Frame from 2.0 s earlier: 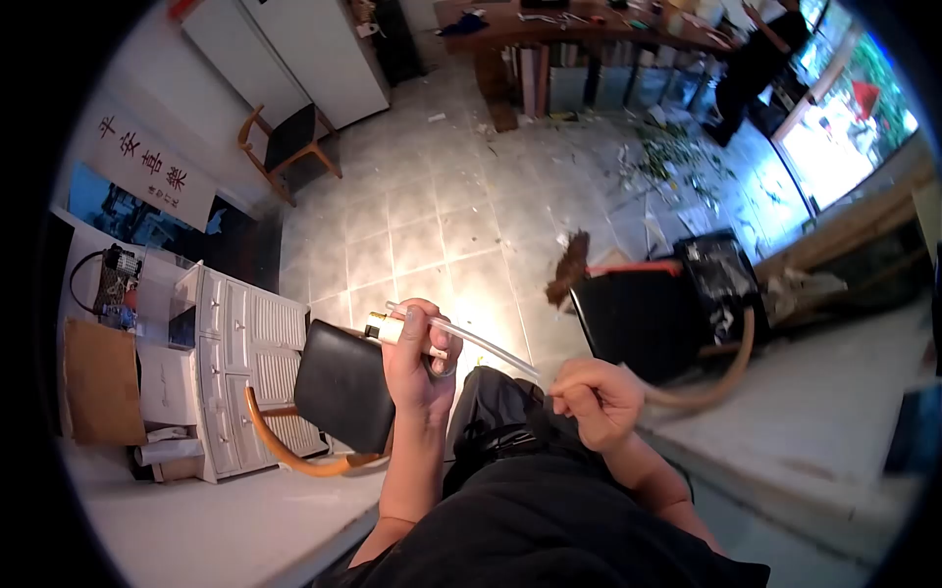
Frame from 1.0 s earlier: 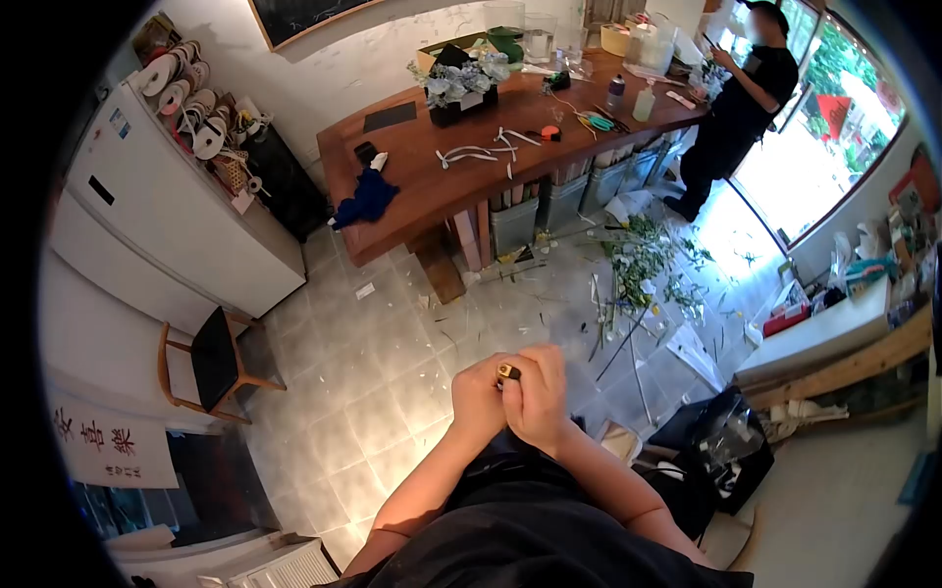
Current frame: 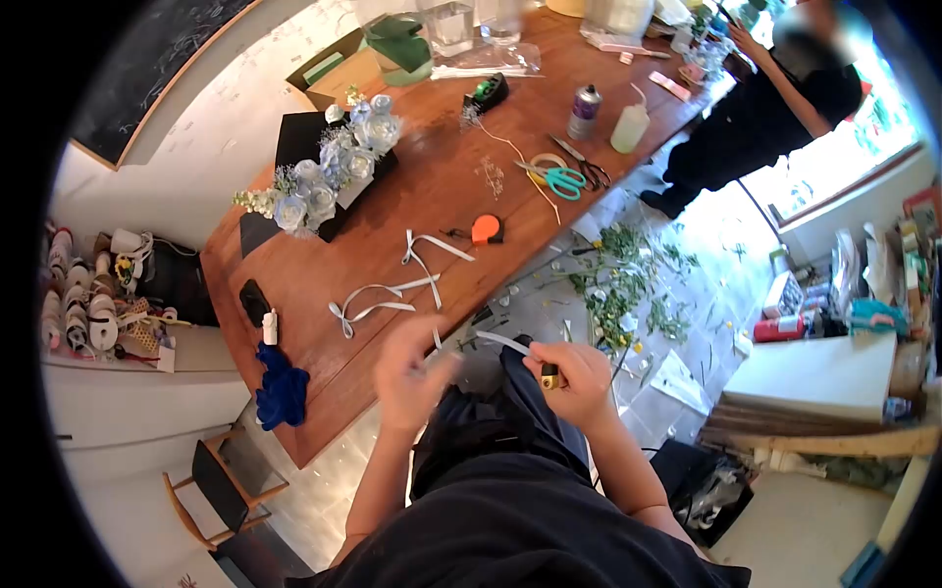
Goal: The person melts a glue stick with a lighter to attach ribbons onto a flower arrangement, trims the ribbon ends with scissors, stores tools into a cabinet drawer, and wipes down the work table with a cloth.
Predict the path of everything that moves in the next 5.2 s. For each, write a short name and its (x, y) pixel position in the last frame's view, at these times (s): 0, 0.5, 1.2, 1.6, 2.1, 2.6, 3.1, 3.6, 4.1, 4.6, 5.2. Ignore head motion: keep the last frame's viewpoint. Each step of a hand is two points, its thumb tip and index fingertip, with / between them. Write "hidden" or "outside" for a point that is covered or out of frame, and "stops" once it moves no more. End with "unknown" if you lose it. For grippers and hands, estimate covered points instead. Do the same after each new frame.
translucent glue stick: (512, 344) (556, 259) (510, 206) (490, 191) (503, 176) (503, 180) (498, 181) (500, 182) (497, 184) (447, 204) (307, 335)
white and gold lighter: (552, 376) (588, 222) (565, 156) (551, 148) (571, 155) (534, 155) (529, 160) (527, 161) (525, 161) (523, 144) (407, 253)
left hand: (461, 353)/(447, 323) (554, 269)/(555, 257) (513, 215)/(510, 202) (495, 199)/(493, 181) (504, 175)/(507, 169) (504, 182)/(507, 186) (501, 184)/(504, 187) (501, 185)/(505, 189) (500, 188)/(503, 190) (448, 211)/(457, 212) (307, 334)/(319, 332)
right hand: (526, 360)/(538, 349) (576, 230)/(569, 248) (557, 147)/(555, 145) (544, 155)/(532, 150) (587, 140)/(557, 171) (551, 138)/(528, 168) (545, 143)/(522, 172) (545, 145)/(523, 173) (541, 144)/(520, 176) (520, 139)/(511, 164) (413, 249)/(412, 245)

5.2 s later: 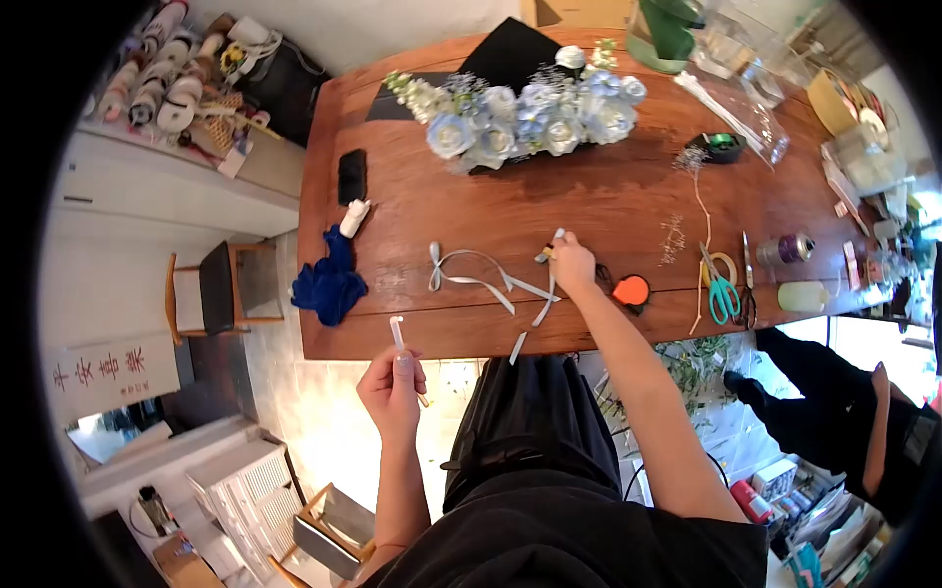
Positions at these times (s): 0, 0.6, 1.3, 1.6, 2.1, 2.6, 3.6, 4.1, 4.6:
translucent glue stick: (402, 350) (432, 333) (601, 430) (615, 428) (622, 409) (632, 432) (298, 347) (603, 391) (388, 198)
white and gold lighter: (545, 254) (589, 249) (723, 470) (726, 467) (738, 460) (750, 456) (755, 431) (657, 431) (681, 237)
pale blue ribbon bow: (558, 244) (548, 243) (688, 449) (696, 441) (707, 430) (728, 430) (801, 405) (707, 422) (572, 281)
left hand: (403, 353)/(417, 352) (433, 343)/(445, 342) (591, 447)/(598, 437) (609, 443)/(612, 431) (614, 425)/(613, 413) (635, 439)/(633, 429) (369, 343)/(378, 340) (647, 410)/(629, 402) (463, 244)/(456, 227)
right hand: (554, 255)/(555, 250) (557, 250)/(555, 245) (661, 421)/(687, 415) (663, 422)/(686, 411) (673, 410)/(700, 402) (691, 418)/(718, 408) (761, 386)/(787, 394) (665, 395)/(694, 393) (607, 249)/(613, 231)

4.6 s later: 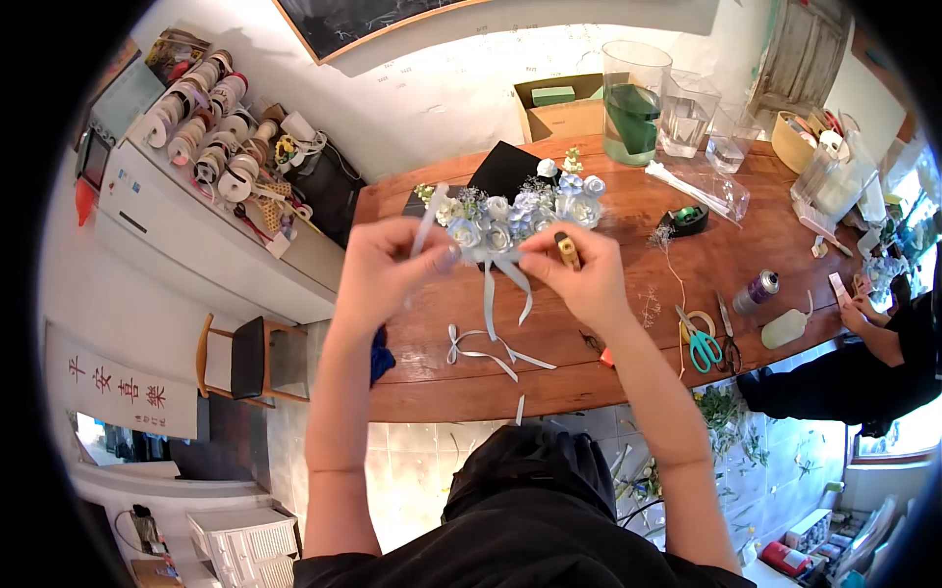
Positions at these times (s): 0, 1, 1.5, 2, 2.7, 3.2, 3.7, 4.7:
translucent glue stick: (422, 232) (459, 149) (472, 147) (480, 149) (486, 149) (489, 148) (459, 141) (465, 141)
white and gold lighter: (567, 250) (505, 159) (506, 156) (505, 155) (506, 151) (506, 151) (517, 153) (506, 163)
pale blue ribbon bow: (492, 259) (479, 160) (486, 155) stops
left hand: (451, 251)/(449, 247) (466, 156)/(465, 156) (484, 154)/(484, 151) (489, 160)/(489, 155) (490, 164)/(484, 159) (491, 163)/(483, 160) (470, 148)/(465, 153) (477, 147)/(476, 150)
right hand: (525, 262)/(527, 253) (494, 165)/(507, 164) (499, 160)/(508, 159) (501, 160)/(509, 158) (502, 156)/(511, 155) (503, 156)/(512, 156) (513, 158)/(517, 152) (515, 171)/(515, 171)

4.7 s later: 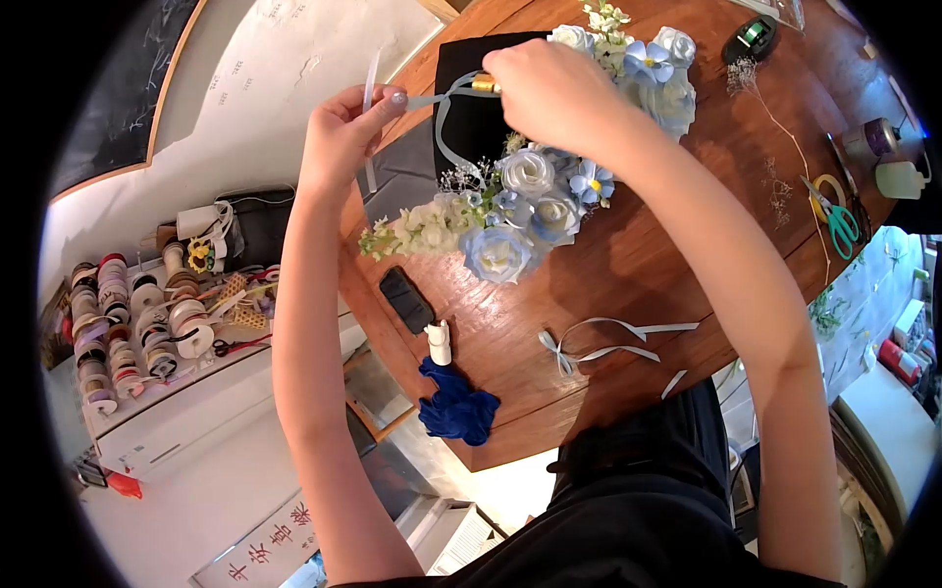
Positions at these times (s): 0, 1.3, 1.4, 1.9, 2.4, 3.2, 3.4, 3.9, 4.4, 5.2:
translucent glue stick: (368, 100) (618, 547) (678, 542) (769, 519) (739, 511) (664, 472) (657, 477) (609, 547) (654, 567) (669, 563)
white and gold lighter: (484, 84) (691, 542) (723, 534) (787, 512) (763, 510) (692, 493) (689, 496) (696, 533) (718, 554) (703, 552)
left hand: (401, 93)/(402, 98) (637, 550)/(658, 532) (692, 550)/(708, 531) (775, 531)/(785, 520) (746, 524)/(756, 507) (560, 379)/(555, 377) (560, 398)/(547, 389) (606, 556)/(619, 544) (644, 582)/(663, 567) (658, 579)/(678, 565)
right hand: (516, 89)/(513, 87) (663, 550)/(662, 544) (697, 545)/(700, 536) (766, 522)/(768, 515) (740, 519)/(740, 513) (660, 493)/(660, 483) (652, 498)/(655, 489) (678, 542)/(675, 531) (724, 561)/(711, 553) (720, 554)/(711, 550)

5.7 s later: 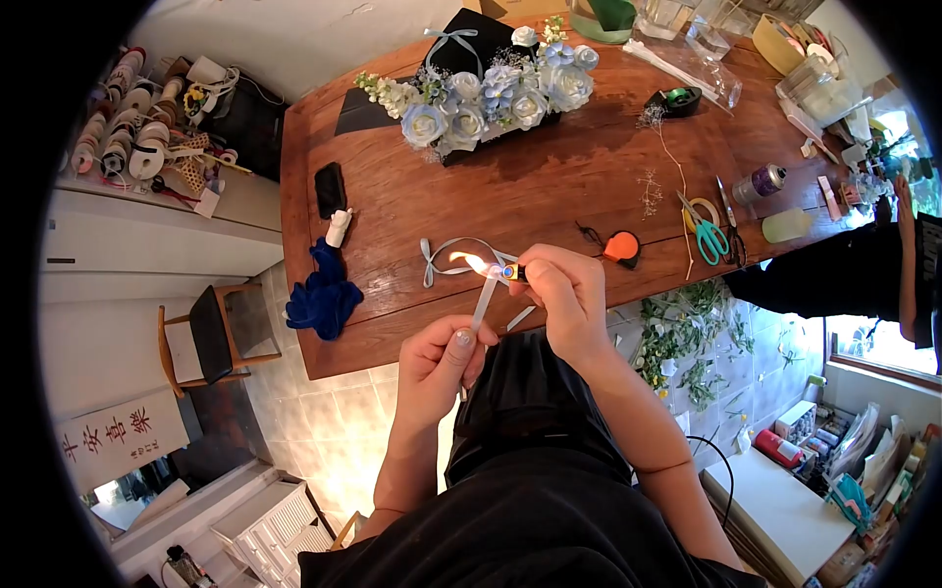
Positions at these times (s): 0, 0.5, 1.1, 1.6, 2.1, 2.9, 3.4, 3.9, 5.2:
translucent glue stick: (480, 312) (415, 316) (359, 320) (317, 351) (339, 322) (452, 354) (441, 348) (432, 343) (417, 350)
white and gold lighter: (514, 272) (508, 267) (502, 223) (430, 277) (448, 207) (614, 294) (601, 290) (582, 279) (577, 291)
pale blue ribbon bow: (428, 263) (428, 263) (428, 263) (430, 259) (411, 223) (478, 295) (470, 297) (463, 292) (470, 308)
right hand: (531, 267)/(525, 289) (525, 259)/(517, 284) (473, 230)/(477, 225) (438, 271)/(431, 263) (417, 221)/(416, 218) (488, 308)/(496, 284) (481, 306)/(487, 284) (472, 299)/(476, 278) (483, 310)/(483, 297)

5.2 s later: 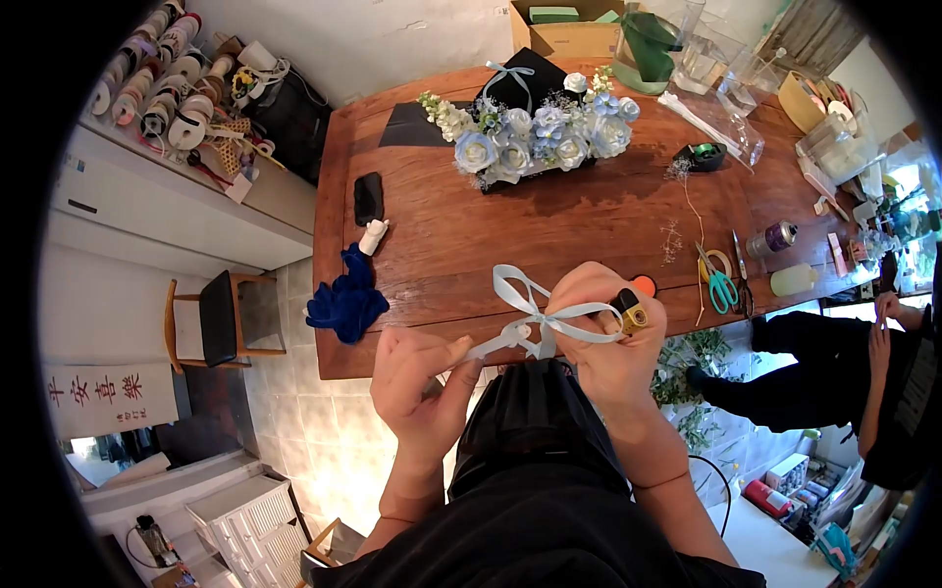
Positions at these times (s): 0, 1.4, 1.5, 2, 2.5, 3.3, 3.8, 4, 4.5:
translucent glue stick: (483, 350) (295, 292) (249, 329) (411, 346) (417, 339) stops
white and gold lighter: (630, 312) (815, 377) (826, 388) (763, 328) (654, 336) (658, 285) (545, 249) (520, 224) (520, 190)
pale blue ribbon bow: (540, 318) (785, 366) (802, 366) (730, 307) (631, 301) (604, 284) (507, 252) (492, 221) (491, 188)
left hand: (477, 356)/(467, 344) (274, 272)/(284, 269) (249, 324)/(255, 323) (410, 347)/(413, 348) (540, 344)/(528, 337) (572, 295)/(572, 286) (483, 255)/(485, 248) (473, 225)/(473, 220) (483, 191)/(480, 189)
right hand: (553, 320)/(554, 309) (796, 365)/(802, 364) (810, 377)/(812, 380) (738, 314)/(744, 311) (631, 310)/(639, 303) (625, 289)/(636, 254) (525, 252)/(531, 245) (506, 222)/(512, 219) (502, 189)/(506, 186)

